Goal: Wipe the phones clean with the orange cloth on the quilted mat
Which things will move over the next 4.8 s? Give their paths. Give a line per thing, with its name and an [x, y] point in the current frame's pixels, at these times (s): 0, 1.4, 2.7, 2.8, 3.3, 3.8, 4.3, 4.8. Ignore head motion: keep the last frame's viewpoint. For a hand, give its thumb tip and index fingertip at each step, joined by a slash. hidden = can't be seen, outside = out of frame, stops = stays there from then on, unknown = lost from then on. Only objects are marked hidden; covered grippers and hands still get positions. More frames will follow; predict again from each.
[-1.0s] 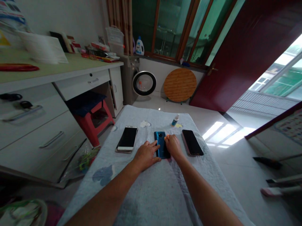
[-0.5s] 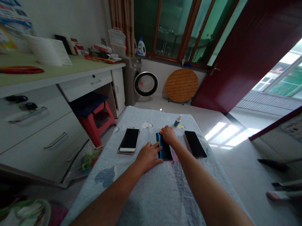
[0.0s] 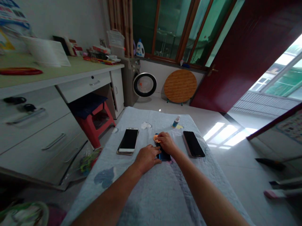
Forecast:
blue-backed smartphone: [164, 148] [164, 147] [163, 146] [163, 146] [167, 143] [166, 147] [165, 147] [169, 147]
orange cloth: [157, 138] [181, 161] [190, 166] stops
left hand: [160, 162]/[162, 155] [162, 164]/[162, 150] [158, 152]/[158, 144] [157, 151]/[157, 142] [161, 156]/[166, 143] [156, 153]/[161, 144] [154, 151]/[160, 142] [152, 148]/[152, 136]
right hand: [159, 140]/[155, 141] [179, 159]/[177, 160] [160, 159]/[163, 151] [160, 158]/[163, 150] [171, 153]/[170, 141] [174, 153]/[171, 148] [163, 156]/[169, 144] [171, 156]/[175, 140]

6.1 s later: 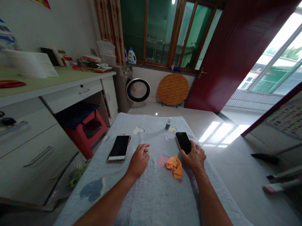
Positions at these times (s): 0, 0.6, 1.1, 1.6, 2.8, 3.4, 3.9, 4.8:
orange cloth: [175, 167] [171, 166] [172, 164] [172, 165] [162, 155] [158, 158] [162, 158] [158, 158]
white smartphone: [119, 147] [121, 146] [122, 144] [130, 140] [154, 157] stops
left hand: [147, 154]/[151, 146] [127, 140]/[118, 135] [129, 145]/[119, 138] [133, 144]/[126, 132] [153, 176]/[153, 151] [159, 166]/[162, 153] [153, 166]/[162, 155] [154, 174]/[155, 151]
right hand: [184, 150]/[191, 141] [170, 159]/[172, 160] [175, 152]/[175, 149] [184, 150]/[191, 142] [163, 156]/[161, 150] [163, 158]/[159, 155] [161, 160]/[158, 155] [157, 162]/[155, 161]

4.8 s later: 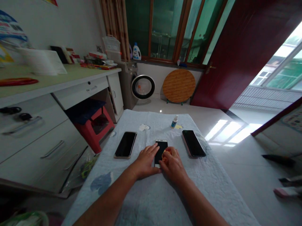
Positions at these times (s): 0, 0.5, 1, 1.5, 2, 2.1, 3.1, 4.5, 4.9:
orange cloth: [165, 156] [162, 155] [162, 151] [164, 142] [154, 140] [160, 139] [165, 163] [156, 155] [159, 161]
left hand: [160, 171]/[161, 148] [161, 170]/[161, 150] [161, 170]/[160, 150] [162, 170]/[159, 149] [162, 168]/[161, 153] [162, 167]/[160, 152] [162, 168]/[160, 151] [160, 168]/[156, 145] [159, 171]/[156, 146]
right hand: [164, 160]/[161, 158] [164, 160]/[160, 160] [165, 154]/[161, 156] [165, 143]/[162, 143] [156, 139]/[153, 141] [162, 139]/[158, 139] [169, 164]/[165, 168] [158, 156]/[154, 160] [161, 165]/[157, 167]

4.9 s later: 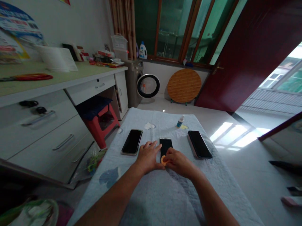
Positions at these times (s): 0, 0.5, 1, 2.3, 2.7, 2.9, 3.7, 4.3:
orange cloth: [164, 160] [164, 161] [167, 155] [165, 157] [173, 162] [172, 162] [168, 147] [166, 148]
right hand: [167, 164]/[163, 166] [166, 163]/[163, 165] [170, 156]/[167, 157] [170, 161]/[166, 163] [176, 164]/[172, 166] [174, 163]/[171, 165] [171, 150]/[166, 151] [168, 148]/[165, 150]

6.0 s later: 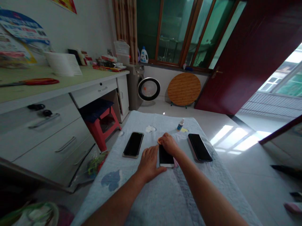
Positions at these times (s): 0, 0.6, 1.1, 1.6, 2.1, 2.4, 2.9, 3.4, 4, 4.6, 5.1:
orange cloth: [159, 142] [166, 163] [161, 162] [174, 165] [170, 144] [161, 142] [165, 138] [159, 139] [169, 140] [169, 165] [162, 141]
right hand: [161, 141]/[159, 144] [169, 164]/[165, 168] [164, 163]/[161, 166] [177, 165]/[172, 168] [171, 143]/[168, 143] [162, 140]/[160, 142] [165, 138]/[164, 139] [160, 138]/[160, 138] [170, 140]/[168, 141] [172, 165]/[168, 169] [163, 140]/[161, 143]

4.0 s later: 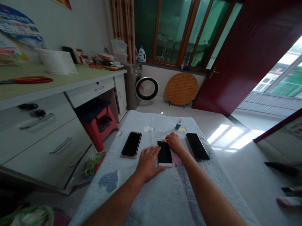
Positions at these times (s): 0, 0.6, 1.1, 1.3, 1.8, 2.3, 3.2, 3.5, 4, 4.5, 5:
orange cloth: [167, 140] [167, 164] [161, 140] [158, 144] [163, 161] [160, 140] [169, 143] [171, 155] [172, 159] [168, 139] [158, 139]
right hand: [168, 139]/[166, 141] [170, 165]/[166, 169] [161, 140]/[160, 143] [159, 145]/[158, 148] [164, 162]/[162, 165] [161, 140]/[159, 141] [170, 143]/[169, 146] [172, 153]/[171, 156] [173, 159]/[171, 161] [168, 139]/[167, 139] [159, 138]/[157, 139]

